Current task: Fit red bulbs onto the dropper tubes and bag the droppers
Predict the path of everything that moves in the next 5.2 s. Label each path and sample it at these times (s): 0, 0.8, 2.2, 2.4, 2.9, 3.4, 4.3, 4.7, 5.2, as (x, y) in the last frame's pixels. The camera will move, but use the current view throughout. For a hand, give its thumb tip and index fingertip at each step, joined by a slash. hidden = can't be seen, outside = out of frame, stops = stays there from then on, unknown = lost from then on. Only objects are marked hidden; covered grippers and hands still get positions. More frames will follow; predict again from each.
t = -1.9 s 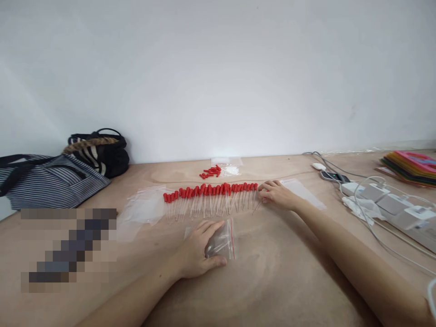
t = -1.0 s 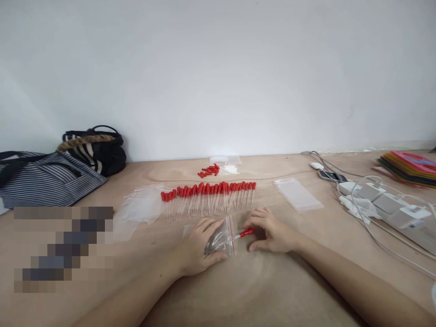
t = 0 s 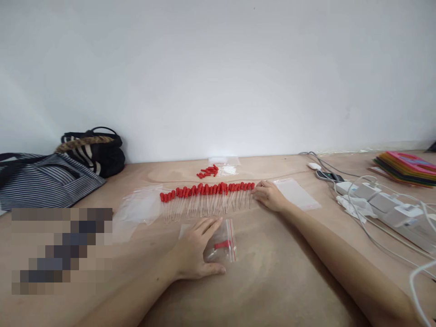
dropper with red bulb: (251, 195) (241, 232) (215, 239) (215, 239) (213, 236) stops
dropper with red bulb: (247, 196) (247, 196) (247, 196) (247, 196) (247, 196) (247, 195) (250, 225) (229, 236) (216, 243)
left hand: (223, 272)/(223, 220) (218, 264)/(221, 226) (220, 254)/(223, 227) (219, 255)/(222, 225) (219, 256)/(221, 223) (212, 254)/(216, 226) (215, 254)/(219, 227) stops
right hand: (256, 196)/(252, 195) (247, 229)/(250, 230) (227, 233)/(228, 237) (229, 243)/(229, 238) (231, 227)/(234, 230) (255, 187)/(248, 184) (259, 219)/(257, 220) (238, 239)/(237, 237) (228, 242)/(236, 238)

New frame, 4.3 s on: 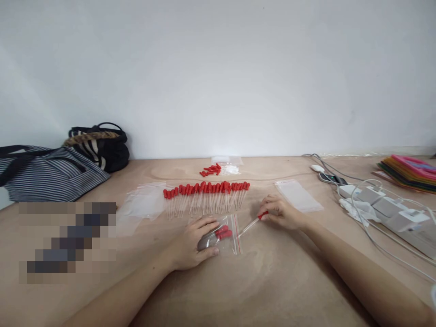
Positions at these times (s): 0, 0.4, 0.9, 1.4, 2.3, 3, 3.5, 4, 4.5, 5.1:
dropper with red bulb: (251, 224) (231, 235) (218, 241) (216, 242) hidden hidden hidden hidden hidden hidden
dropper with red bulb: (245, 195) (245, 195) (245, 195) (246, 195) (251, 224) (246, 232) (240, 238) (224, 244) (221, 246) (221, 246)
right hand: (261, 218)/(259, 220) (240, 237)/(239, 235) (229, 240)/(237, 237) (255, 190)/(249, 189) (262, 216)/(263, 220) (250, 228)/(251, 232) (253, 239)/(254, 235) (235, 243)/(236, 245) (242, 217)/(243, 219) (255, 202)/(253, 200)

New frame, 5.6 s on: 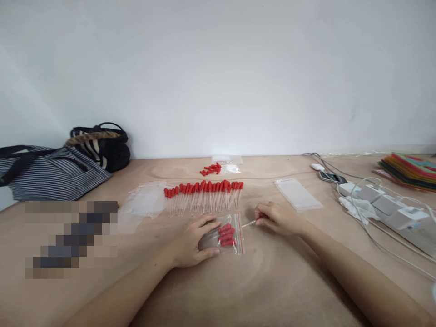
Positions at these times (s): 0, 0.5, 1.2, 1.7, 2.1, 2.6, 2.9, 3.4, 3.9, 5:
clear zip bag with red seal line: (219, 234) (219, 235) (220, 236) (221, 235) (221, 234) (221, 240) (222, 241) (222, 244) (225, 247) (224, 248)
dropper with red bulb: (250, 223) (247, 220) (249, 223) (232, 222) (226, 222) hidden hidden hidden hidden hidden
left hand: (217, 252)/(221, 225) (218, 254)/(221, 225) (218, 256)/(222, 222) (222, 258)/(227, 223) (221, 257)/(227, 223) (219, 261)/(223, 223) (221, 262)/(225, 224) (218, 266)/(222, 223) stops
right hand: (256, 221)/(260, 222) (251, 220)/(252, 221) (259, 226)/(258, 224) (244, 221)/(238, 220) (235, 218)/(231, 211) (240, 225)/(237, 226) (239, 228)/(230, 222) (243, 241)/(246, 236) (242, 236)/(242, 237) (239, 241)/(244, 244)

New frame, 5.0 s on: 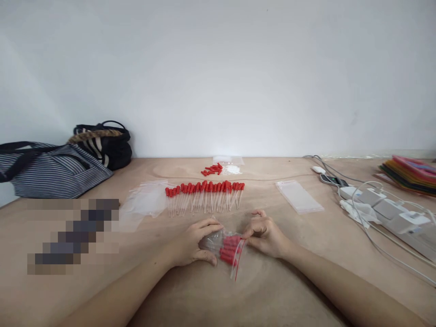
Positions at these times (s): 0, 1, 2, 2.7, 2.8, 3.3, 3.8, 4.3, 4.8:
clear zip bag with red seal line: (224, 248) (259, 208) (249, 203) stops
left hand: (218, 266)/(225, 229) (247, 239)/(248, 227) (246, 217)/(245, 219) (249, 217)/(243, 223) (249, 216)/(242, 223) (245, 214)/(242, 216) (244, 213)/(239, 218) (246, 213)/(244, 216) (254, 216)/(253, 217)
right hand: (240, 241)/(244, 244) (281, 212)/(285, 217) (269, 220)/(263, 223) (261, 217)/(259, 222) (262, 217)/(262, 222) (267, 216)/(265, 220) (271, 215)/(268, 217) (265, 214)/(262, 216) (261, 215)/(258, 216)

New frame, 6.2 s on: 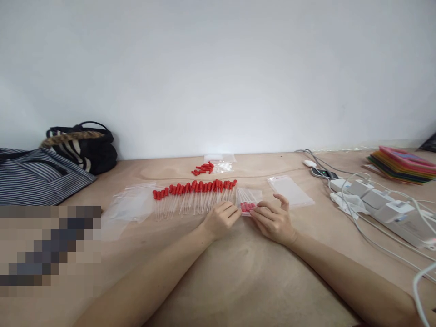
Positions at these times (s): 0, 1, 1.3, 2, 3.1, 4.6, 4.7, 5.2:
clear zip bag with red seal line: (249, 202) (248, 202) (248, 202) (248, 201) (249, 201) (249, 199) (251, 198) (257, 184)
left hand: (241, 213)/(240, 215) (241, 213)/(240, 216) (244, 215)/(243, 219) (245, 213)/(247, 214) (245, 214)/(246, 215) (217, 231)/(224, 228) (211, 235)/(218, 232) (209, 240)/(218, 228)
right hand: (255, 213)/(252, 216) (257, 214)/(255, 214) (255, 214)/(254, 216) (257, 214)/(254, 216) (253, 213)/(250, 215) (256, 215)/(252, 205) (253, 214)/(246, 206) (267, 191)/(262, 183)

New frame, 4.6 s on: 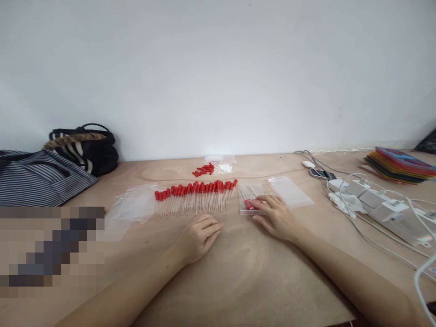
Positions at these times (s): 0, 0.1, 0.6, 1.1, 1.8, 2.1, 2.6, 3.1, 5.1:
clear zip bag with red seal line: (251, 199) (253, 198) (258, 184) stops
clear zip bag with red seal line: (290, 192) (290, 192) (290, 192) (290, 189) (254, 184) (201, 215) (190, 247) (189, 243) (186, 241)
dropper with red bulb: hidden hidden (232, 193) (232, 193) (232, 193) (232, 193) (232, 193) (232, 193) (240, 196)
left hand: (219, 231)/(226, 228) (214, 235)/(221, 232) (212, 240)/(221, 228) (214, 240)/(221, 228) (214, 235)/(218, 217) (203, 222)/(211, 204) (213, 281)/(211, 231) (222, 265)/(216, 217) (218, 253)/(215, 216)
right hand: (257, 215)/(253, 205) (255, 214)/(248, 206) (268, 191)/(262, 184) (278, 192)/(282, 194) (255, 194)/(253, 196) (215, 233)/(206, 231) (231, 226)/(228, 226) (225, 240)/(221, 239) (236, 189)/(236, 185)

